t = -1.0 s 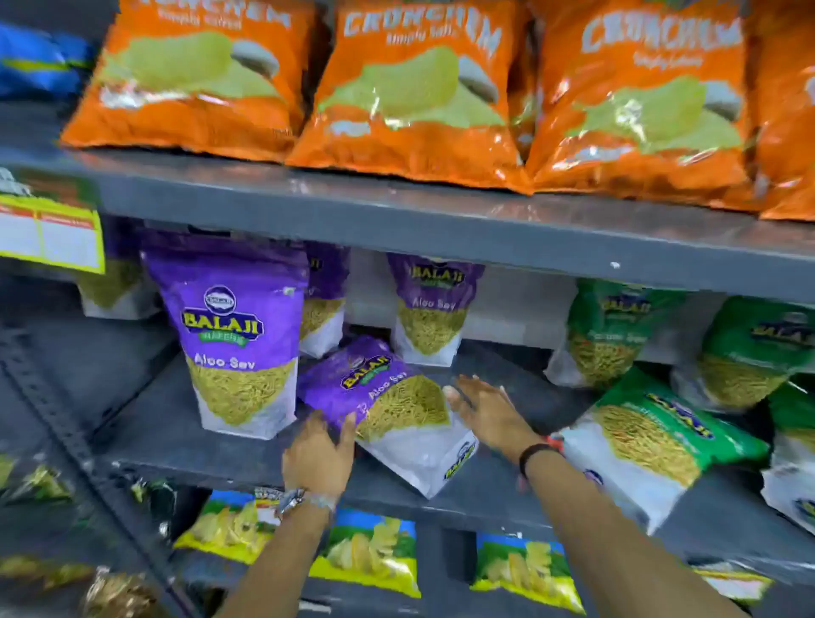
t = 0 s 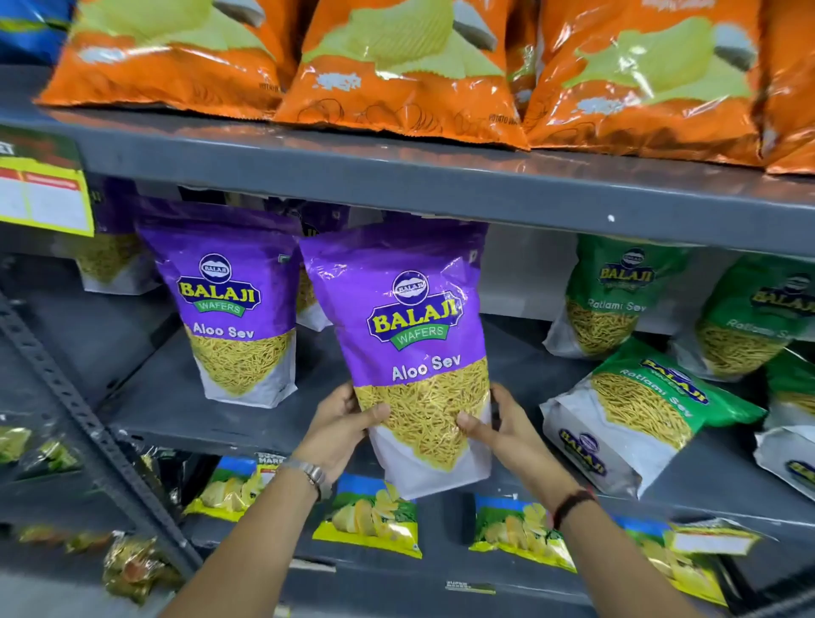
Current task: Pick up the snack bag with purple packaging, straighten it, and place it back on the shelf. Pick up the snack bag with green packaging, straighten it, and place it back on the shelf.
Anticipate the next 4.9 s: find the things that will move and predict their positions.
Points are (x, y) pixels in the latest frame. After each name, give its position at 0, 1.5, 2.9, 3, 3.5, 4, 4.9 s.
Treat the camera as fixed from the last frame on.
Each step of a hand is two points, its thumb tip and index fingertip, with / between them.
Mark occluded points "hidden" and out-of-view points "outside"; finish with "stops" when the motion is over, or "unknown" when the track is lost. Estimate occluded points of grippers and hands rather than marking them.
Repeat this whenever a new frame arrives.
purple Balaji Aloo Sev bag: (411, 350) (457, 325) stops
green Balaji Ratlami Sev bag: (641, 415) (645, 409) (660, 348) (675, 344) stops
green Balaji Ratlami Sev bag: (792, 424) (792, 424) (792, 424) (792, 424) (804, 440) outside outside
left hand: (387, 412)/(387, 386) (612, 392)/(580, 396) (627, 437)/(590, 429) (676, 452)/(639, 454) outside/(793, 436) outside (766, 469)/(733, 418)
right hand: (455, 419)/(463, 391) (652, 421)/(643, 425) (711, 400)/(723, 368) (794, 406)/(809, 387) outside outside (810, 474)/outside

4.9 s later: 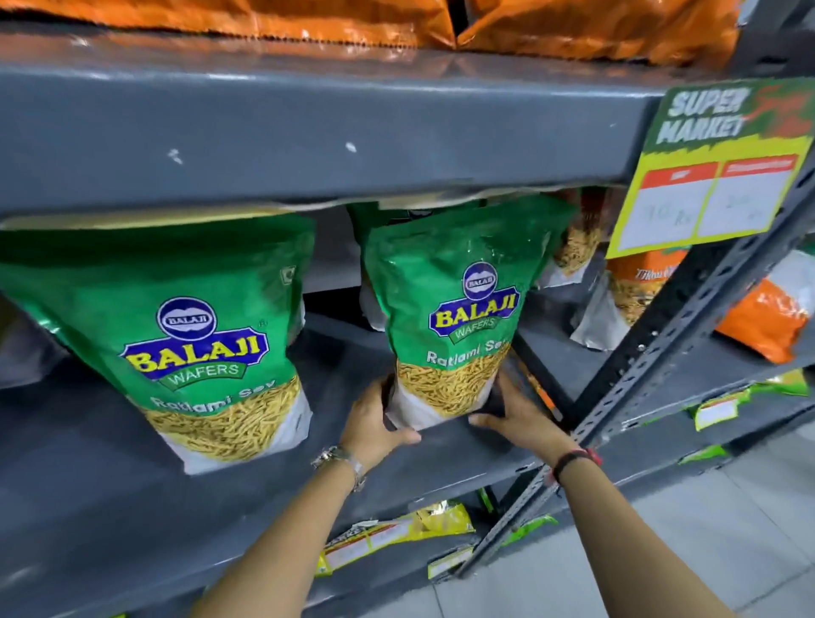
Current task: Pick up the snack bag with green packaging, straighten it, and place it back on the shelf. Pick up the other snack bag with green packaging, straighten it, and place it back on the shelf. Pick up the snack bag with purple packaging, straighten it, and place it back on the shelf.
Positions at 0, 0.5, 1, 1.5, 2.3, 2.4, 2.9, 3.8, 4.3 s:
green Balaji Ratlami Sev bag: (189, 348) (189, 348) (189, 348) (189, 348) (246, 354) (246, 352) (244, 366) stops
green Balaji Ratlami Sev bag: (461, 315) (485, 326) stops
left hand: (421, 431)/(398, 379) (431, 433)/(400, 383) (420, 435)/(394, 387) (202, 487)/(149, 453) (229, 484)/(203, 452) (228, 486)/(202, 454) (144, 517)/(97, 478) outside outside
right hand: (466, 417)/(479, 359) (476, 424)/(492, 372) (478, 433)/(503, 390) (289, 468)/(315, 398) (299, 467)/(320, 412) (300, 468)/(320, 414) (274, 460)/(299, 420) outside outside

